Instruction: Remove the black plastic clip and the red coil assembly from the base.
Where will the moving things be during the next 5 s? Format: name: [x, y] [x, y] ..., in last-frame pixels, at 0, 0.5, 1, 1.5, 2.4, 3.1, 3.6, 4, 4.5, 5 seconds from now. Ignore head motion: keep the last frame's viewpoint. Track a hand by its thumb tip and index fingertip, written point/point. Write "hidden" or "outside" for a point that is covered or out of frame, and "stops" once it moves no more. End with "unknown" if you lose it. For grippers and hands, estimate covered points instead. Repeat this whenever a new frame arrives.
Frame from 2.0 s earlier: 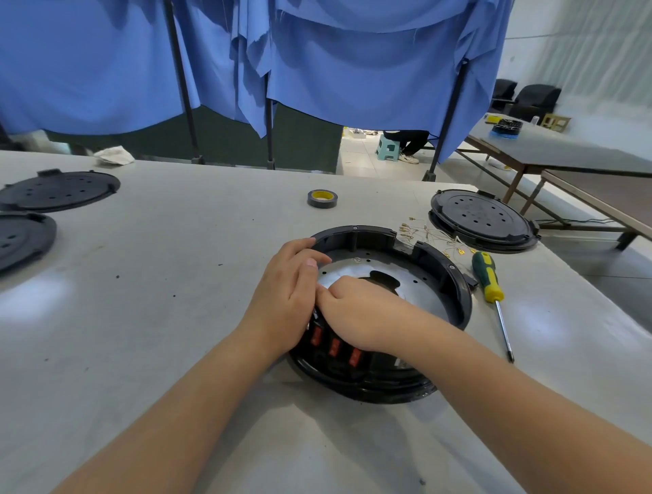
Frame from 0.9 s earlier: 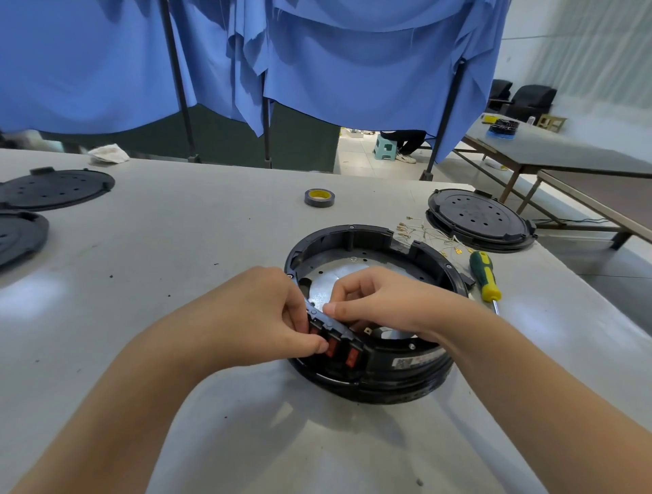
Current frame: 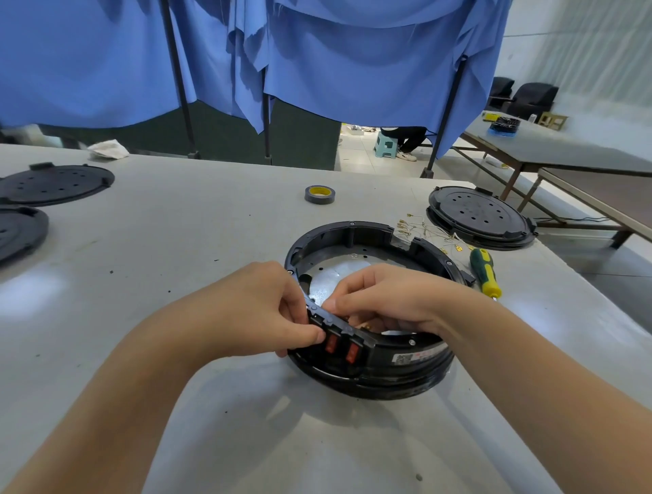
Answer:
left hand: [324, 329]/[306, 340] [317, 331]/[306, 336] [318, 332]/[299, 346] [319, 329]/[297, 336] [316, 326]/[290, 334] [326, 325]/[289, 325] [320, 336]/[287, 338] [319, 337]/[288, 344] stops
right hand: [321, 310]/[330, 319] [319, 308]/[331, 320] [303, 271]/[312, 317] [302, 269]/[312, 295] [316, 271]/[318, 308] [313, 272]/[321, 302] [315, 301]/[319, 313] [328, 317]/[321, 328] [327, 312]/[318, 325] [321, 305]/[317, 321]

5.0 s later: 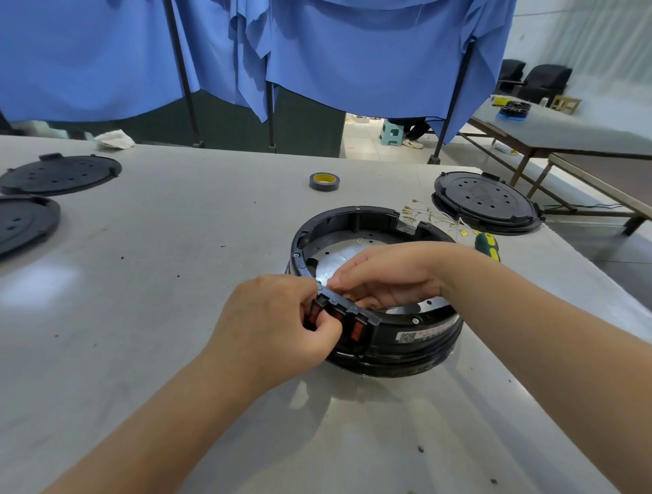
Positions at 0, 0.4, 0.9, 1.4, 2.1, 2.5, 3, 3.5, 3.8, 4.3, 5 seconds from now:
black and red rocker switch: [315, 312] [313, 306] [320, 264] [454, 217] hidden hidden hidden hidden hidden hidden hidden
left hand: [320, 319]/[291, 322] [311, 314]/[281, 322] [324, 277]/[326, 280] [349, 310]/[355, 302] [348, 313]/[349, 301] [349, 313]/[350, 300] [347, 325]/[353, 292] [359, 347]/[346, 298] [361, 344]/[342, 302] [354, 345]/[344, 301] [359, 339]/[350, 295]
right hand: [326, 287]/[322, 302] [321, 285]/[322, 305] [324, 265]/[320, 262] [456, 207]/[453, 210] [457, 259]/[462, 258] [461, 248]/[468, 238] [350, 276]/[357, 303] [343, 281]/[361, 304] [327, 290]/[360, 304] [316, 317]/[364, 309] [334, 254]/[376, 301]

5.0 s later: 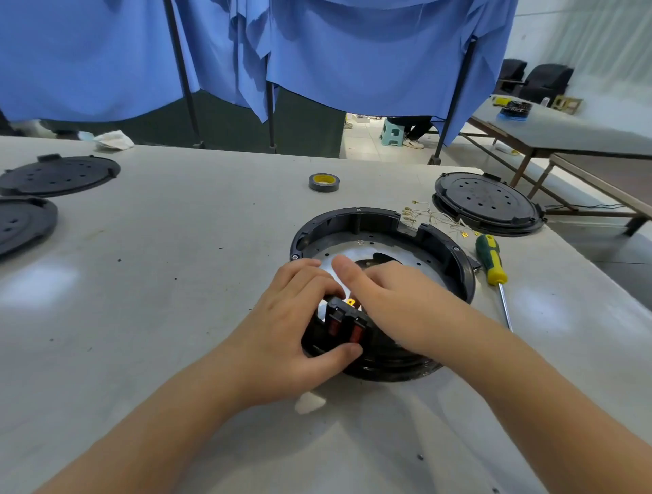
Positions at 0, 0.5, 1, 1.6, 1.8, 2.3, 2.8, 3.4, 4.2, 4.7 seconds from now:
black and red rocker switch: [334, 326] [330, 325] [331, 326] [329, 326] [328, 326] [325, 328] [326, 326] [317, 312] [420, 228] [472, 265]
left hand: [358, 343]/[350, 299] [355, 340]/[345, 293] [357, 339]/[349, 295] [357, 342]/[343, 297] [356, 343]/[346, 295] [354, 340]/[337, 304] [338, 323]/[309, 311] [324, 312]/[301, 321] [361, 334]/[348, 296] [350, 315]/[333, 289]
right hand: [333, 257]/[375, 305] [324, 264]/[359, 316] [323, 272]/[358, 316] [322, 275]/[363, 314] [322, 274]/[364, 314] [314, 284]/[351, 319] [317, 281]/[344, 330] [339, 290]/[332, 292] [422, 229]/[429, 218] [464, 246]/[468, 245]

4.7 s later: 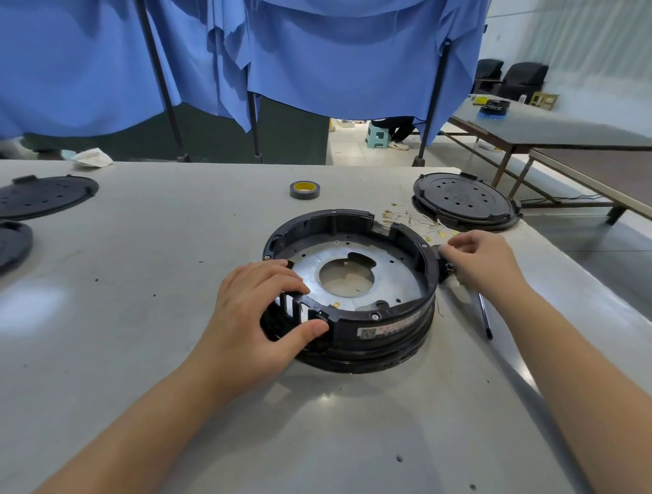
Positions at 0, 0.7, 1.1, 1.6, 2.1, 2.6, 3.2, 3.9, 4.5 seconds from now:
left hand: [324, 322]/[308, 296] [324, 320]/[310, 295] [327, 330]/[310, 294] [309, 299]/[309, 295] [311, 301]/[310, 295] [312, 302]/[311, 296] [314, 304]/[311, 293] [310, 303]/[313, 290] [309, 304]/[311, 292]
right hand: [440, 245]/[445, 245] [442, 213]/[431, 211] [323, 290]/[334, 312] [321, 289]/[337, 302] [334, 278]/[344, 304] [325, 272]/[336, 304] [312, 282]/[345, 305] [305, 272]/[340, 301] [313, 283]/[343, 301]

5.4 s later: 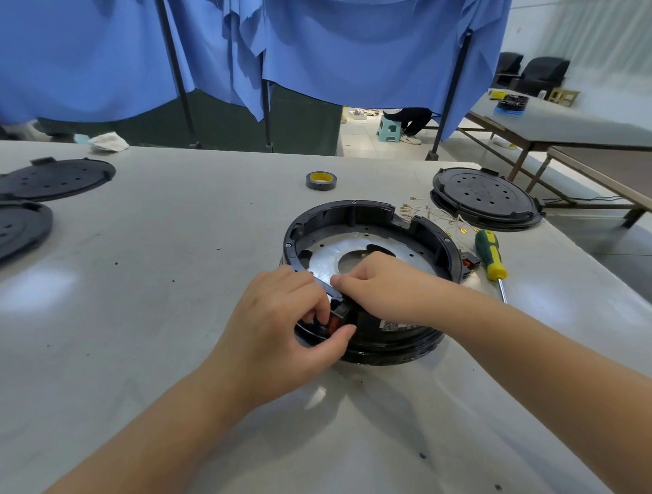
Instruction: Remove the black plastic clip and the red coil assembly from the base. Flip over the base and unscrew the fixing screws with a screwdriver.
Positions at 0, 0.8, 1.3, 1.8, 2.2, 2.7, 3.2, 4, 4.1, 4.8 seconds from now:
round black base with metal plate: [372, 279] [371, 277] [373, 277] [375, 278] [374, 277] [350, 264] [334, 255] [301, 202] [305, 207] [339, 247]
black and red rocker switch: [335, 320] [332, 274] [471, 223] [463, 269] [467, 268] [477, 267] stops
left hand: [349, 326]/[316, 324] [331, 282]/[334, 278] [357, 319]/[351, 297] [359, 319]/[344, 297] [356, 315]/[341, 300] [347, 299]/[325, 261] [343, 303]/[319, 237] [203, 198]/[240, 190] [209, 200]/[249, 193] [273, 240]/[290, 243]
right hand: [332, 277]/[372, 287] [341, 285]/[341, 275] [476, 220]/[477, 221] [460, 239]/[462, 245] [408, 236]/[401, 244] [370, 278]/[401, 277] [333, 243]/[358, 242] [368, 257]/[406, 202] [378, 259]/[387, 217] [422, 256]/[415, 245]

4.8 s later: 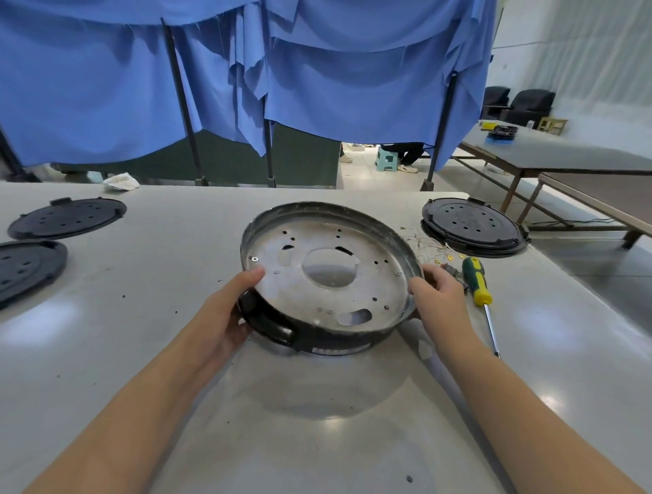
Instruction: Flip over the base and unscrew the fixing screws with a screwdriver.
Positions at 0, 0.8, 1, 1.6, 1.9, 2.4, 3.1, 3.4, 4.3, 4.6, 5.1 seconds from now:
round black base with metal plate: [330, 277] [337, 291] [336, 291] [341, 294] [345, 296] [351, 298] stops
green and yellow screwdriver: [482, 296] [482, 296] [482, 296] [478, 295] [485, 281] [453, 246] [356, 230] [341, 243] [358, 241] [356, 247] [351, 250]
left hand: [267, 273]/[284, 274] [280, 292]/[286, 289] [279, 299]/[282, 293] [278, 302]/[285, 292] [277, 303]/[290, 297] [282, 287]/[263, 248] [328, 328]/[335, 270] [330, 333]/[333, 271] [352, 339]/[331, 323] stops
right hand: [409, 284]/[402, 273] [419, 283]/[412, 280] [424, 274]/[425, 287] [470, 285]/[487, 279] [479, 259]/[491, 258] [453, 225]/[448, 223] [342, 184]/[345, 181] [326, 205]/[331, 193] [352, 198]/[349, 188] [349, 205]/[346, 193] [336, 237]/[342, 207]

